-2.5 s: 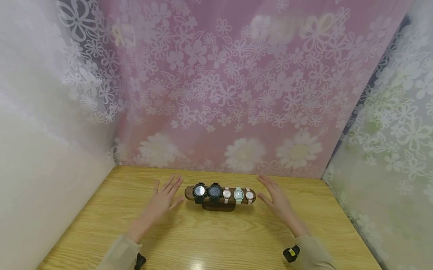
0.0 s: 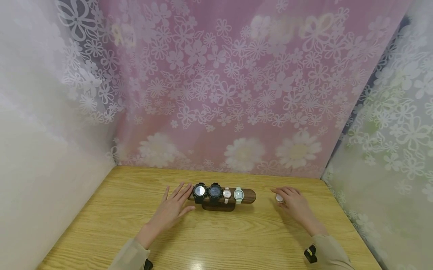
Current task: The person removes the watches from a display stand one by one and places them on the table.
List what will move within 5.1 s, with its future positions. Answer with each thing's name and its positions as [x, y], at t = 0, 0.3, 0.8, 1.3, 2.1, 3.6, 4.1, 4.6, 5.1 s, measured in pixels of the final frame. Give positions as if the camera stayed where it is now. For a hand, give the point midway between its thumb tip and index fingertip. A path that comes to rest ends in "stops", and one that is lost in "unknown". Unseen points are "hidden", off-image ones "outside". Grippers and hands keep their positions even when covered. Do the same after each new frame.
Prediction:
mint green watch: [239, 195] [239, 195] [239, 195] [239, 195] [239, 195] [238, 195] [239, 195] [249, 196] [260, 196]
right hand: [278, 197] [282, 201] [277, 203] [276, 204] [272, 195] [239, 195] [240, 194] [249, 194] [259, 194]

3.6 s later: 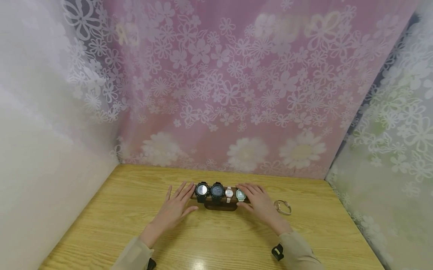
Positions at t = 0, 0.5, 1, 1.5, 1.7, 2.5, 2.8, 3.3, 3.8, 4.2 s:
mint green watch: [241, 195] [242, 195] [252, 196] [263, 196] [268, 196] [287, 196] [297, 198] [303, 204] [301, 207] [301, 208]
right hand: [241, 195] [242, 194] [251, 194] [262, 195] [267, 194] [288, 195] [297, 196] [305, 203] [303, 206] [302, 206]

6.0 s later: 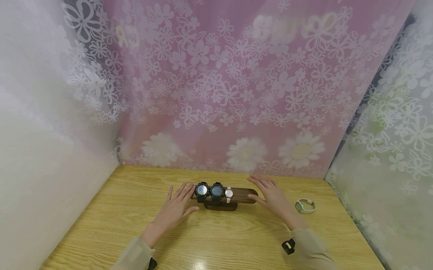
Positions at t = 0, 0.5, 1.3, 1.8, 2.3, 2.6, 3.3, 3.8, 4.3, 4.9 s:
white-dial watch with pale pink strap: [229, 194] [229, 194] [230, 194] [236, 195] [241, 195] [246, 195] [259, 195] [273, 195] [297, 195] [321, 197]
right hand: [252, 186] [235, 191] [231, 193] [237, 194] [243, 194] [247, 194] [260, 195] [272, 193] [297, 195] [320, 196]

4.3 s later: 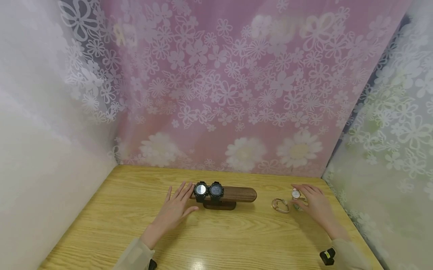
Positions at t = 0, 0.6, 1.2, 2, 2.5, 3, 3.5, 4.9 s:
white-dial watch with pale pink strap: [296, 194] [319, 195] [324, 200] [323, 206] [329, 207] stops
right hand: [295, 194] [318, 194] [325, 199] [325, 205] [319, 199] [302, 196] [277, 193] [241, 200]

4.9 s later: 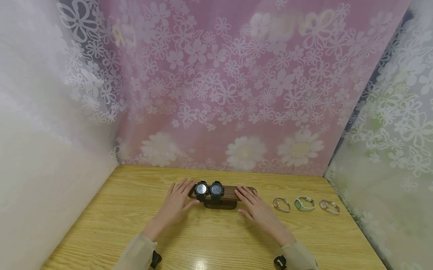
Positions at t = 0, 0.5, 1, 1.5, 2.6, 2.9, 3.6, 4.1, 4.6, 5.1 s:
black digital sports watch: [202, 189] [201, 189] [197, 190] [187, 189] [164, 194] [165, 197] [166, 198] [166, 198] [164, 198] [161, 198]
left hand: [202, 190] [210, 189] [205, 189] [195, 189] [172, 194] [172, 197] [174, 198] [176, 196] [189, 188] [215, 186]

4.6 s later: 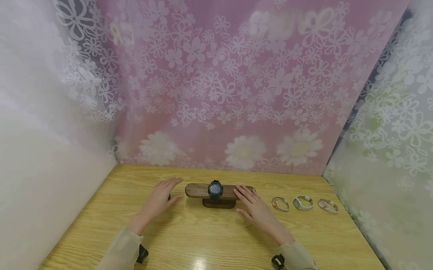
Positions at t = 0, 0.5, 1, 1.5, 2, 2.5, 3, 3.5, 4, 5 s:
black sports watch with dark blue dial: [215, 189] [215, 189] [215, 190] [209, 189] [193, 189] [186, 186] [174, 182] [153, 181] [141, 187] [134, 197]
left hand: [188, 187] [214, 186] [223, 190] [216, 189] [202, 188] [193, 187] [182, 182] [162, 181] [150, 187] [142, 197]

